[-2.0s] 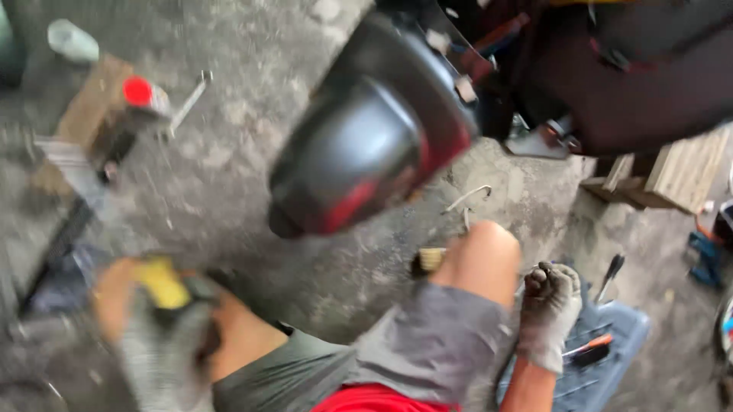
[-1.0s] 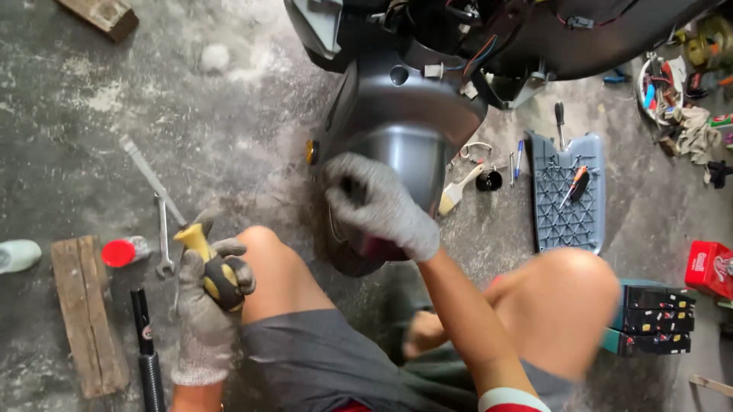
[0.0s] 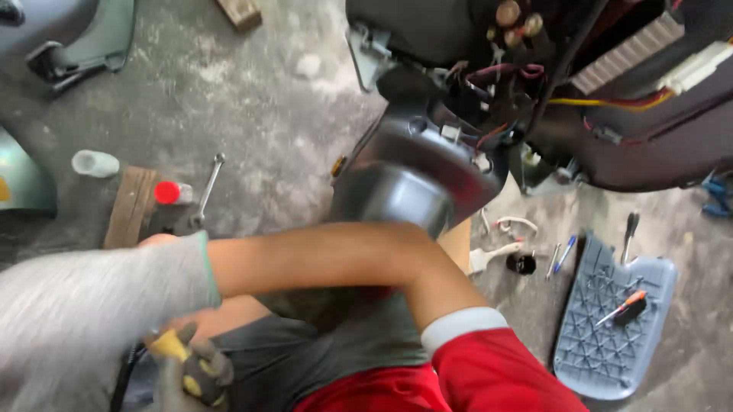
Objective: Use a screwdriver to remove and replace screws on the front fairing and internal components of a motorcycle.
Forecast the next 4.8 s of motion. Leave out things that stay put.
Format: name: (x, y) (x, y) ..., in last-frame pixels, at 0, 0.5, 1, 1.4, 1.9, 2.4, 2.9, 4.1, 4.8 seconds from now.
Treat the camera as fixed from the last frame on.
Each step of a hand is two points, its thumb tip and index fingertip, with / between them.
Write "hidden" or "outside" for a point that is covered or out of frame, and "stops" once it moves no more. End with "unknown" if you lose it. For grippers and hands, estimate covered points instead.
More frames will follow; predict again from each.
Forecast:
yellow and black screwdriver: hidden hidden (166, 250) (291, 317) (294, 325) (292, 328) (297, 329) (294, 319) (310, 293)
small metal screw: hidden hidden hidden (338, 240) (342, 235) (343, 235) (343, 236) (345, 223) (352, 190)

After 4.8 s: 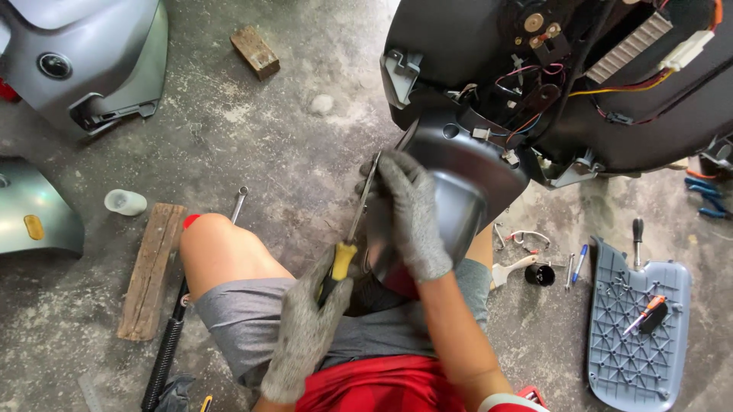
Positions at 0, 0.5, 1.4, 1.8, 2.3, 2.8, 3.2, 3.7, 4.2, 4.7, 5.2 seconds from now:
yellow and black screwdriver: (346, 248) (385, 180) (385, 144) (396, 137) (385, 147) (392, 151) (393, 155) (395, 145) (387, 140) (375, 133) (374, 140)
small metal screw: (380, 151) (416, 87) (418, 66) (426, 61) (424, 68) (428, 68) (428, 70) (422, 59) (423, 50) stops
left hand: (349, 280)/(337, 245) (389, 209)/(392, 194) (368, 157)/(377, 149) (371, 167)/(348, 130) (379, 202)/(366, 183) (376, 207)/(381, 195) (384, 207)/(365, 181) (383, 199)/(380, 185) (385, 213)/(378, 188) (370, 196)/(345, 169) (384, 187)/(358, 167)
right hand: (386, 160)/(378, 153) (420, 107)/(421, 91) (426, 96)/(430, 83) (404, 107)/(390, 115) (399, 116)/(380, 116) (402, 115)/(383, 113) (400, 116)/(383, 112) (398, 104)/(384, 99) (392, 109)/(380, 102) (384, 112)/(367, 107) (369, 132)/(358, 119)

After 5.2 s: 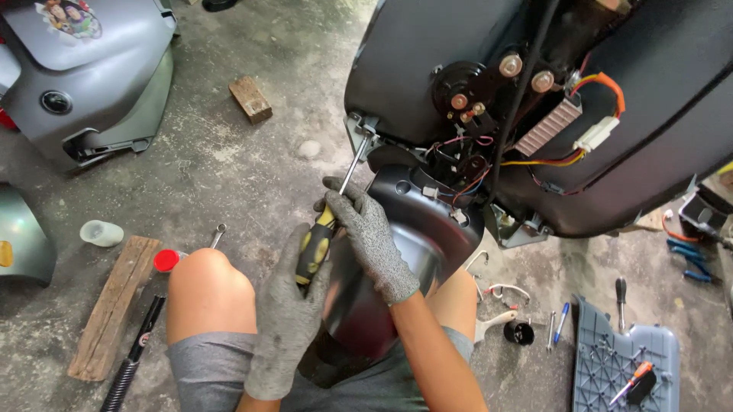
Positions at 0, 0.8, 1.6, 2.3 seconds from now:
yellow and black screwdriver: (332, 206) (333, 207) (357, 201) (358, 204)
small metal screw: (368, 135) (369, 137) (391, 137) (401, 147)
left hand: (332, 254)/(311, 232) (330, 260)/(312, 236) (354, 259)/(330, 220) (324, 232)/(340, 236)
right hand: (331, 198)/(324, 184) (335, 198)/(328, 184) (547, 159)/(570, 140) (580, 129)/(595, 110)

